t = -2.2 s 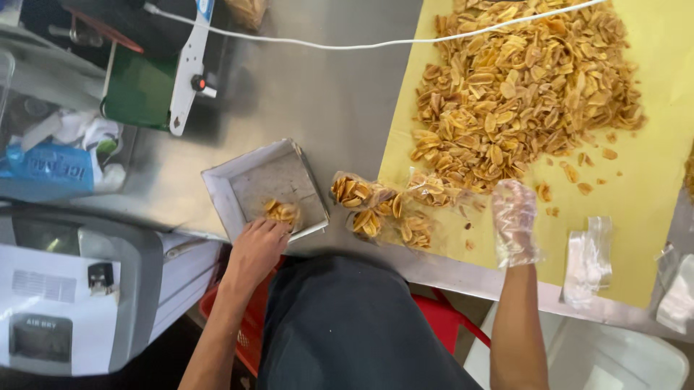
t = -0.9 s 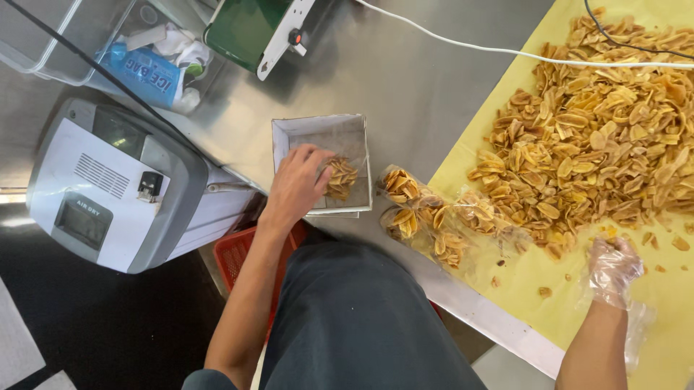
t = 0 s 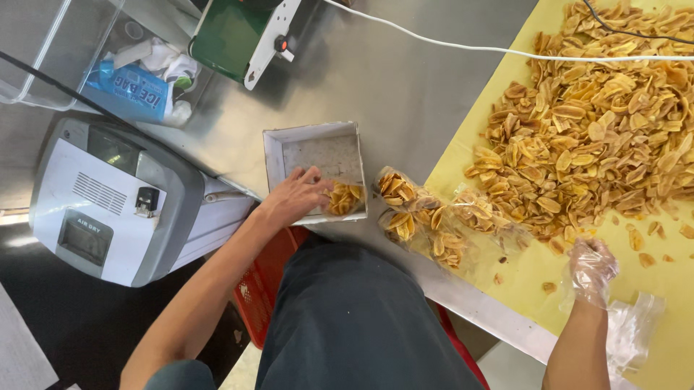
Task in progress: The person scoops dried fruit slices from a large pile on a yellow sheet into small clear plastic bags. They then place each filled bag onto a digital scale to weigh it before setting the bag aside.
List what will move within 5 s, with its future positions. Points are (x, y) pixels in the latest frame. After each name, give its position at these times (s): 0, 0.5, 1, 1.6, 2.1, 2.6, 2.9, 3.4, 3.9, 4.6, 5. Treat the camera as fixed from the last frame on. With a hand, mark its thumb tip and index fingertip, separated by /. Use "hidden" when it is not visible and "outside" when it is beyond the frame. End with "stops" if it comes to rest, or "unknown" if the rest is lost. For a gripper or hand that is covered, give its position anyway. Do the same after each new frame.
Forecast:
clear plastic bag of dried fruit slices: (344, 198) (329, 195) (329, 195) (349, 193) (350, 189) (350, 189) (350, 189) (350, 189) (354, 192) stops
small bunch of dried fruit slices: hidden (613, 215) (423, 168) (321, 190) hidden hidden hidden hidden hidden hidden hidden
small bunch of dried fruit slices: hidden hidden hidden hidden hidden hidden (579, 149) (500, 170) (320, 194) hidden hidden
left hand: (316, 204)/(325, 206) (289, 207)/(304, 198) (303, 193)/(310, 185) (316, 204)/(323, 169) (303, 211)/(304, 177) (278, 245)/(277, 226) (282, 247)/(281, 229) (312, 208)/(318, 189) (315, 205)/(316, 171) (293, 189)/(303, 169) (278, 176)/(289, 158)
right hand: (580, 237)/(580, 241) (604, 213)/(604, 212) (418, 176)/(421, 175) (332, 194)/(324, 182) (364, 169)/(361, 155) (548, 158)/(565, 139) (563, 154)/(573, 149) (507, 166)/(512, 167) (318, 197)/(316, 185) (335, 185)/(338, 179) (337, 191)/(348, 182)

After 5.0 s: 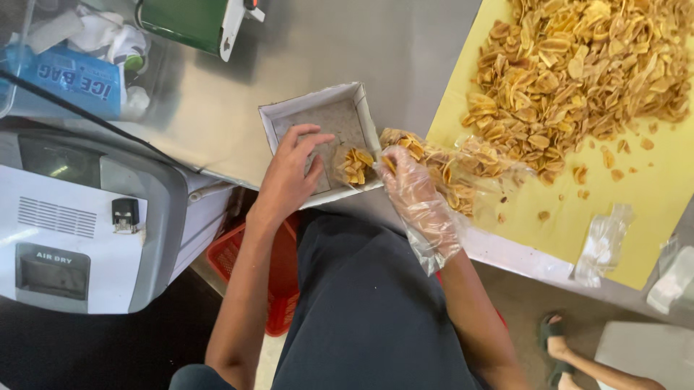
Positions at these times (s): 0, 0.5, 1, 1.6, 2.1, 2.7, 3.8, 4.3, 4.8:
clear plastic bag of dried fruit slices: (356, 166) (356, 166) (356, 166) (356, 166) (356, 166) (371, 162) stops
left hand: (319, 159)/(330, 138) (376, 227)/(381, 220) (479, 278)/(474, 274) (532, 295)/(521, 284) (538, 267)/(531, 253) (391, 182)/(402, 149) (363, 196)/(360, 176) (355, 277)/(346, 263) (381, 241)/(375, 229)
right hand: (379, 166)/(386, 154) (476, 146)/(480, 135) (626, 169)/(629, 165) (548, 171)/(560, 154) (590, 165)/(597, 163) (455, 169)/(465, 160) (457, 155)/(455, 147) (547, 164)/(558, 148) (541, 174)/(552, 154)

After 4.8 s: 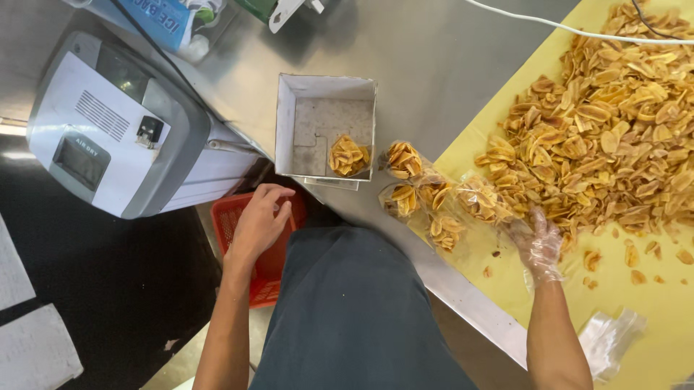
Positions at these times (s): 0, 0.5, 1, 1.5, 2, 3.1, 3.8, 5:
dried fruit slice: hidden hidden (361, 146) (318, 139) (318, 139) hidden hidden hidden
left hand: (289, 204)/(292, 193) (288, 188)/(293, 179) (287, 174)/(293, 163) (263, 172)/(268, 160) (270, 169)/(276, 157) (291, 191)/(295, 180) (323, 158)/(329, 150) (449, 173)/(460, 152)
right hand: (516, 230)/(536, 213) (564, 232)/(570, 229) (376, 147)/(377, 141) (348, 137)/(348, 126) (336, 139)/(333, 126) (505, 232)/(513, 229) (532, 245)/(540, 245) (524, 284)/(531, 283)

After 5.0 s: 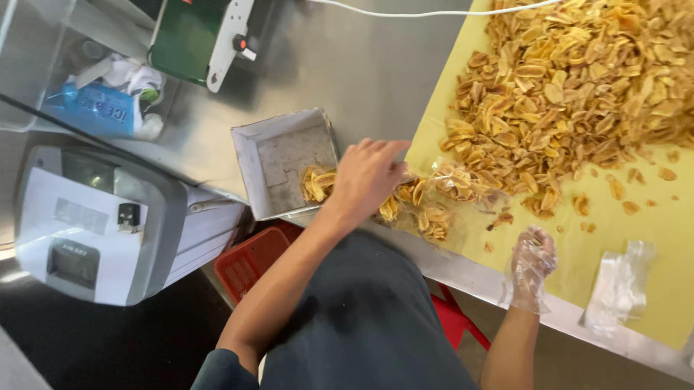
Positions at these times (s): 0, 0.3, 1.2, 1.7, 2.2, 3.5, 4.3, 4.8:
clear plastic bag of dried fruit slices: (318, 183) (318, 183) (289, 172) (234, 146) hidden hidden hidden hidden
clear plastic bag of dried fruit slices: (359, 161) (359, 161) (359, 161) (359, 161) (359, 161) (372, 169) (281, 171) (294, 168)
left hand: (399, 164)/(402, 141) (296, 167)/(304, 153) (266, 189)/(282, 184) (244, 139)/(242, 130) unknown
right hand: (527, 233)/(534, 229) (521, 228)/(528, 225) (474, 247)/(482, 243) (455, 254)/(464, 253) (455, 254)/(465, 255) (483, 268)/(492, 266) (529, 213)/(553, 206) (513, 196)/(538, 183)

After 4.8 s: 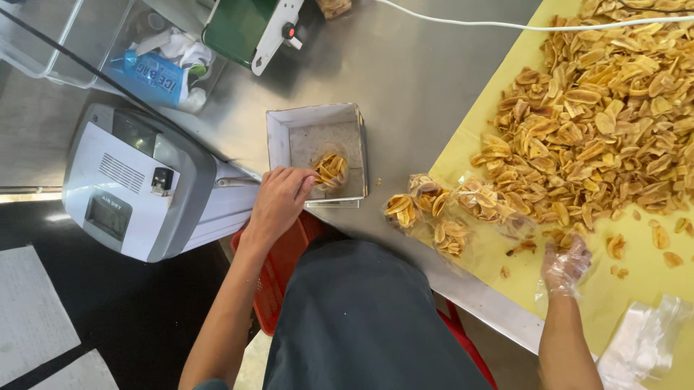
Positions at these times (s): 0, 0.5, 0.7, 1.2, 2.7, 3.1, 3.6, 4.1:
clear plastic bag of dried fruit slices: (330, 170) (330, 170) (330, 170) (330, 170) (330, 170) (330, 170) (329, 167) (311, 164)
left hand: (313, 180)/(312, 176) (294, 174)/(296, 170) (292, 166)/(294, 162) (269, 159)/(273, 154) (244, 168)/(247, 163) (261, 167)/(268, 154) (286, 161)/(291, 153) (254, 167)/(255, 150)
right hand: (545, 237)/(576, 229) (593, 250)/(600, 253) (621, 247)/(622, 253) (398, 162)/(405, 156) (474, 126)/(499, 107) (565, 172)/(604, 162) (475, 177)/(483, 171) (305, 159)/(313, 157)

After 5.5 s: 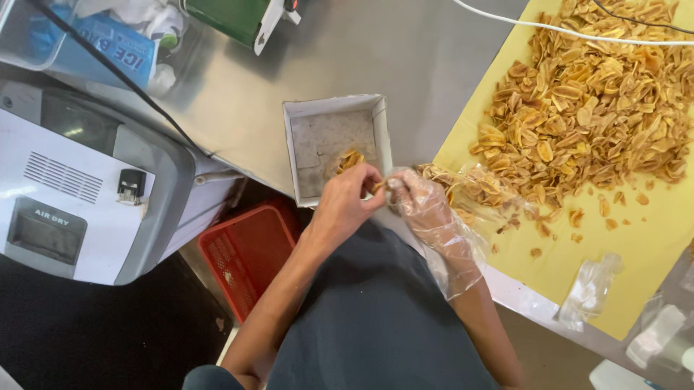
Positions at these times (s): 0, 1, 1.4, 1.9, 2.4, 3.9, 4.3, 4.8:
clear plastic bag of dried fruit slices: (350, 166) (367, 180) (387, 185) outside outside outside outside hidden
clear plastic bag of dried fruit slices: (485, 188) (485, 188) (485, 188) (485, 188) (485, 188) (511, 174) (325, 149) (317, 169)
left hand: (382, 188)/(371, 180) (343, 200)/(353, 188) (402, 184)/(395, 176) outside outside (419, 205)/(421, 179) (310, 212)/(303, 189) (292, 183)/(275, 167)
right hand: (397, 181)/(394, 176) (592, 207)/(595, 200) (591, 250)/(596, 244) (567, 257)/(577, 251) (549, 237)/(558, 235) (540, 188)/(536, 181) (358, 172)/(343, 173) (337, 208)/(326, 189)

